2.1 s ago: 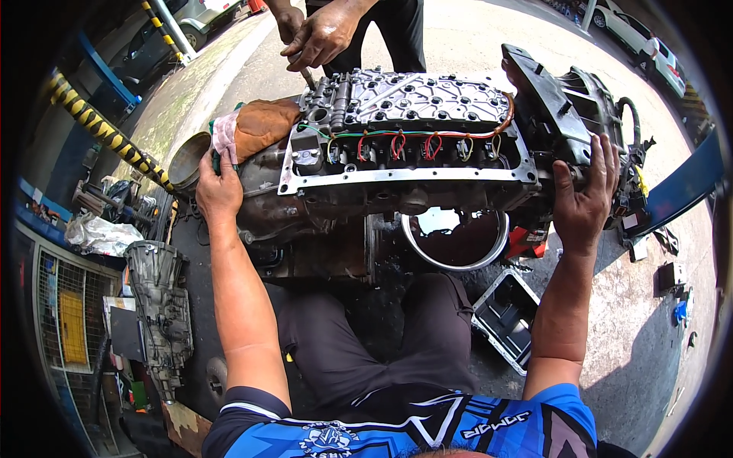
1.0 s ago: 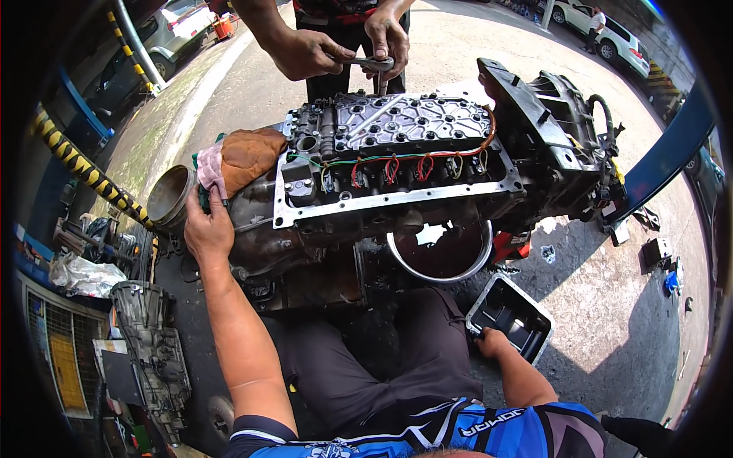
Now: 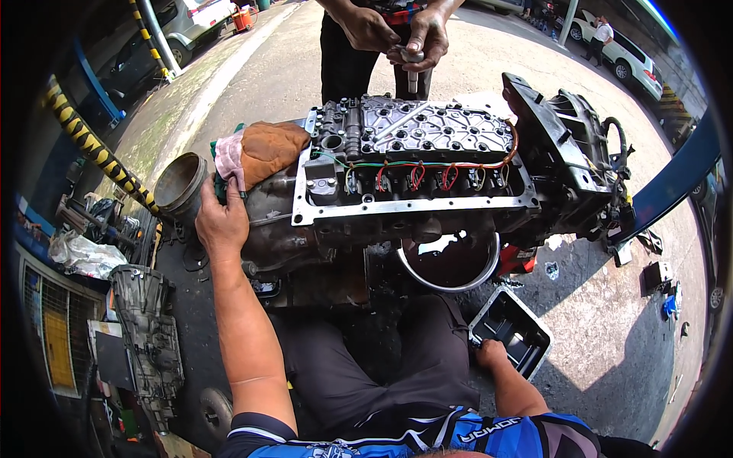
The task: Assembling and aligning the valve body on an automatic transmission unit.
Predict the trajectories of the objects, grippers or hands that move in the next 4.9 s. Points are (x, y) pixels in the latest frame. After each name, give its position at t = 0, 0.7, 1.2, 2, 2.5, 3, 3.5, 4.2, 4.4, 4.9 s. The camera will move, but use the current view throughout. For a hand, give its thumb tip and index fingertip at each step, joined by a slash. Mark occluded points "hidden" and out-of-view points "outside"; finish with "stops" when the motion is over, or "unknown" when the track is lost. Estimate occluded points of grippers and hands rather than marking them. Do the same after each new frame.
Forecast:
black transmission oil pan with dipstick tube: (509, 331) (510, 331) (509, 332) (508, 333) (510, 333) (519, 329) (517, 331) (521, 327) stops
left hand: (231, 178)/(215, 175) (216, 171)/(200, 167) (321, 132)/(332, 131) (306, 110)/(302, 83) (249, 150)/(236, 135) (270, 151)/(265, 135) (339, 138)/(333, 125) (275, 142)/(260, 121) (271, 143)/(257, 123) (264, 157)/(248, 137)

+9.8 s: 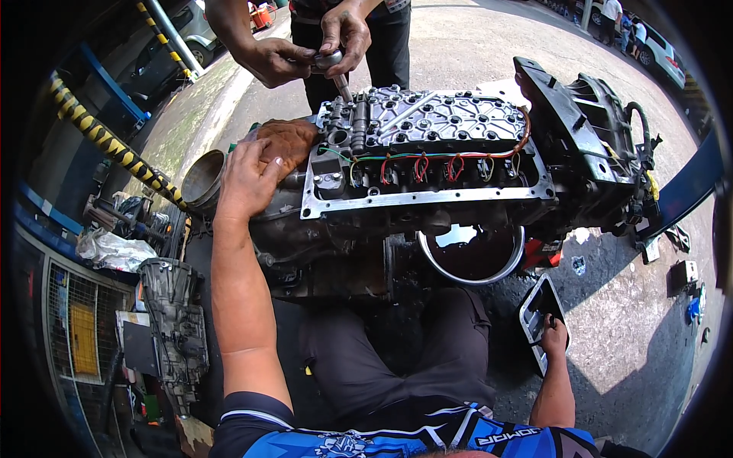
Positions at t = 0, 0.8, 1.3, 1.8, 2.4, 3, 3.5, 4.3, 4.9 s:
black transmission oil pan with dipstick tube: (543, 322) (542, 322) (542, 322) (545, 323) (561, 345) (538, 350) (504, 349) (358, 396) (399, 439)
right hand: (547, 315)/(545, 327) (546, 316)/(544, 329) (546, 315)/(545, 327) (560, 314)/(557, 329) (606, 329)/(597, 348) (580, 343)/(582, 356) (536, 346)/(541, 364) (403, 442)/(389, 384) (562, 395)/(565, 388)

